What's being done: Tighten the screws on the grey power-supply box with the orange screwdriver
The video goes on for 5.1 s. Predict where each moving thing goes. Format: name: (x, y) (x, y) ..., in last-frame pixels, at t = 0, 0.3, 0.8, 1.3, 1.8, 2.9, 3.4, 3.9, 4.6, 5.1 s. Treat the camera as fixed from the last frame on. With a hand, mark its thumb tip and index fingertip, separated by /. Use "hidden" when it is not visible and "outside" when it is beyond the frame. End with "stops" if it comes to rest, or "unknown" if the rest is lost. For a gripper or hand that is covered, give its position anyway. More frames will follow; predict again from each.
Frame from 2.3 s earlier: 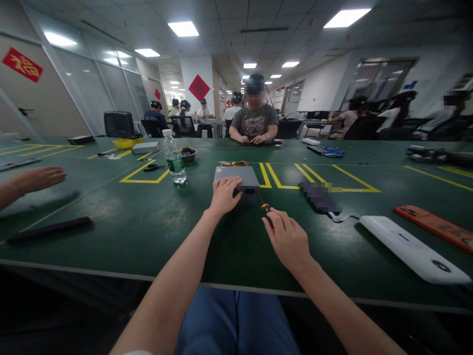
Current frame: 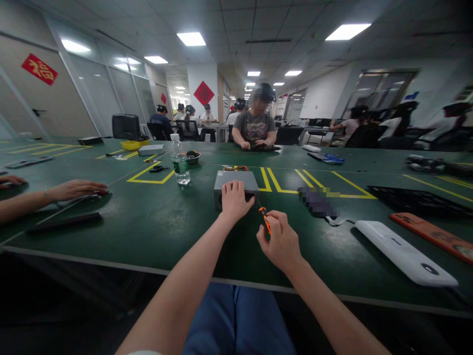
orange and black screwdriver: (262, 211) (264, 212) (271, 208) (253, 213) (252, 212) (249, 213) (249, 212) (248, 212) (247, 212) (244, 214)
left hand: (255, 197)/(244, 188) (254, 196)/(244, 188) (251, 198)/(243, 187) (240, 199)/(240, 186) (240, 198)/(240, 186) (240, 196)/(239, 187) (239, 196)/(240, 187) (238, 197)/(240, 187) (237, 198)/(240, 187) (235, 200)/(239, 189)
right hand: (264, 225)/(264, 219) (264, 222)/(268, 219) (274, 223)/(275, 220) (257, 225)/(255, 224) (255, 223)/(255, 222) (251, 228)/(246, 224) (247, 229)/(248, 222) (246, 230)/(246, 223) (246, 233)/(243, 223) (243, 238)/(240, 228)

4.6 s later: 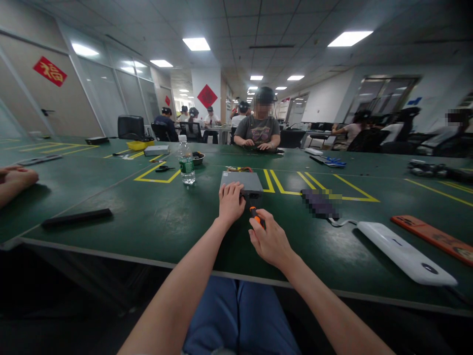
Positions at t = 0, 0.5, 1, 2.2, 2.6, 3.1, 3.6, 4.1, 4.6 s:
right hand: (252, 230)/(249, 221) (249, 235)/(246, 225) (249, 238)/(241, 231) (254, 233)/(249, 227) (249, 238)/(244, 225) (249, 237)/(245, 229) (248, 237)/(245, 227) (255, 228)/(253, 219) (257, 227)/(255, 216)

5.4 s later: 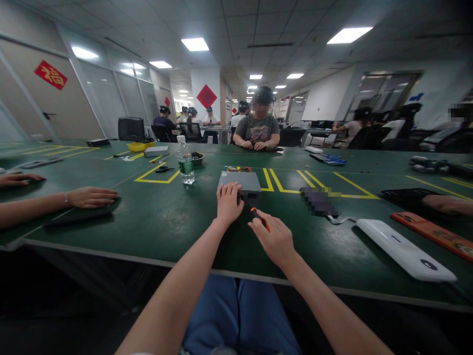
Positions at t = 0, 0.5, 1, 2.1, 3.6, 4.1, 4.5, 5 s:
right hand: (254, 226)/(252, 222) (256, 224)/(252, 221) (256, 218)/(255, 210) (250, 220)/(247, 214) (253, 222)/(250, 213) (252, 225)/(244, 216) (248, 220)/(249, 209) (249, 219)/(246, 212)

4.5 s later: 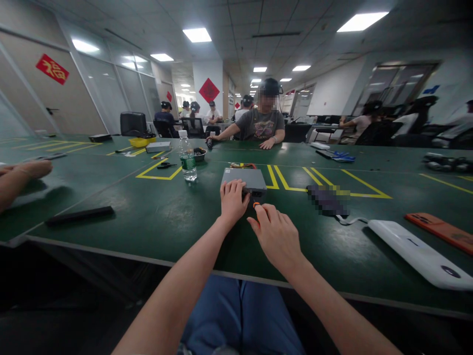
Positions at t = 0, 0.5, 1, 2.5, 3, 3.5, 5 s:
orange and black screwdriver: (256, 205) (255, 204) (255, 205) (279, 209) (276, 210) (276, 211) (270, 210)
right hand: (253, 220)/(254, 209) (255, 219)/(251, 212) (251, 218)/(252, 214) (282, 219)/(289, 219) (282, 221)/(288, 220) (281, 221)/(287, 220) (272, 228)/(270, 218)

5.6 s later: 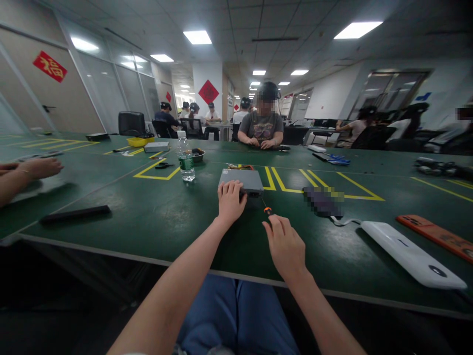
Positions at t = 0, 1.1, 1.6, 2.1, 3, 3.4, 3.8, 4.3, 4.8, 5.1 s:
orange and black screwdriver: (268, 211) (266, 210) (266, 211) (267, 210) (266, 207) (265, 207) (263, 209) (254, 210) stops
right hand: (267, 226)/(268, 219) (268, 228)/(265, 218) (269, 228)/(264, 219) (268, 226)/(266, 219) (265, 219)/(268, 213) (265, 224)/(266, 219) (261, 225)/(262, 219) (258, 227)/(255, 221) (255, 229)/(248, 223) (250, 234)/(245, 222)

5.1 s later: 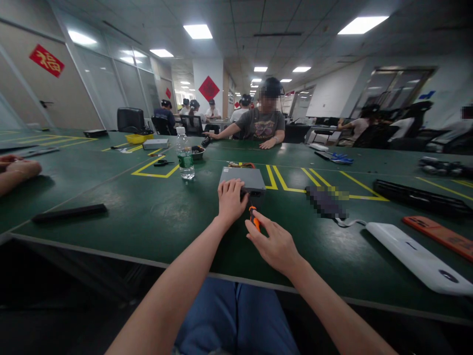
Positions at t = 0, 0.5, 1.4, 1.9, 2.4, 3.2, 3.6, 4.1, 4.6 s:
right hand: (252, 236)/(246, 223) (251, 238)/(244, 225) (249, 240)/(251, 227) (250, 239)/(251, 227) (249, 240)/(249, 227) (250, 238)/(244, 227) (256, 231)/(251, 225) (253, 221)/(253, 214) (260, 218)/(257, 212)

